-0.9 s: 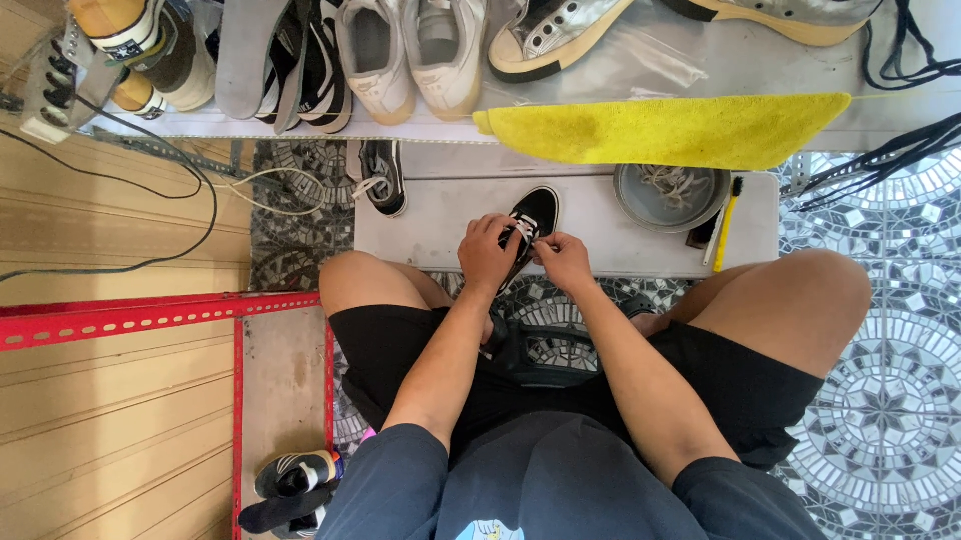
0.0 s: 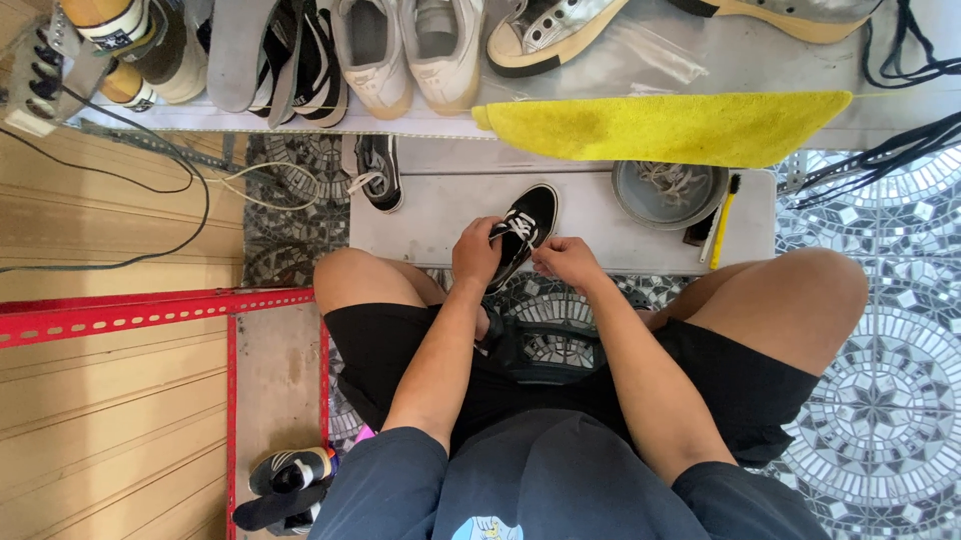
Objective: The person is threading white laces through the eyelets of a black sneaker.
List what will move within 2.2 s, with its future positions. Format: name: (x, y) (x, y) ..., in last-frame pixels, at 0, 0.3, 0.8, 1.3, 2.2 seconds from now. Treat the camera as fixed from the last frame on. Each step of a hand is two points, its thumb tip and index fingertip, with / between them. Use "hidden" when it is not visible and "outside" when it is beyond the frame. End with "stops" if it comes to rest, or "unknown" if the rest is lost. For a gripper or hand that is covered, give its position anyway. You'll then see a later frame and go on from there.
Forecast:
left hand: (499, 233)/(500, 220) (499, 232)/(501, 222) (525, 238)/(517, 234) (526, 236)/(515, 251) (365, 194)/(378, 209)
right hand: (536, 252)/(533, 258) (543, 268)/(543, 273) (548, 247)/(562, 239) (555, 245)/(564, 248) (781, 179)/(767, 207)

